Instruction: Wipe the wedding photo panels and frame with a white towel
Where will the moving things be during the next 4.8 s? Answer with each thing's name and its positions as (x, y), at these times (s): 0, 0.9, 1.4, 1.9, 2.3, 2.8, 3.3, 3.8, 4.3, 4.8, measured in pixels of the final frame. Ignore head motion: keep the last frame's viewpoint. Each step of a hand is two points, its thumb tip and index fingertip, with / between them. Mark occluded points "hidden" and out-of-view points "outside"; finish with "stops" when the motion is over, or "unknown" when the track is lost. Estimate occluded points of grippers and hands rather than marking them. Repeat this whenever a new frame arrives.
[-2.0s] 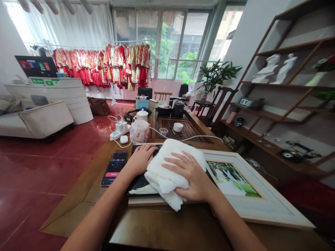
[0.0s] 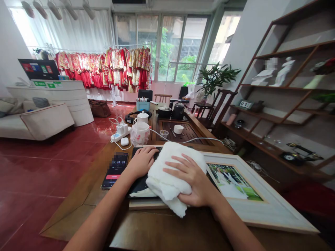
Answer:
white towel: (175, 174) (186, 166) (174, 173) (183, 167) (190, 162) (174, 173) (186, 165) (189, 162) (178, 170) (175, 172)
right hand: (180, 193)/(164, 171) (185, 181)/(173, 161) (175, 193)/(161, 171) (181, 182)/(170, 163) (186, 174)/(177, 158) (177, 192)/(161, 171) (184, 179)/(173, 162) (186, 175)/(177, 158) (180, 188)/(166, 167) (178, 189)/(163, 169)

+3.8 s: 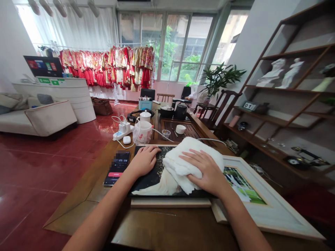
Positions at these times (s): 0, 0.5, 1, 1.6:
white towel: (192, 162) (180, 171) (178, 172) (186, 167)
right hand: (188, 175)/(179, 158) (182, 188)/(169, 167) (180, 189)/(166, 169) (183, 182)/(172, 163)

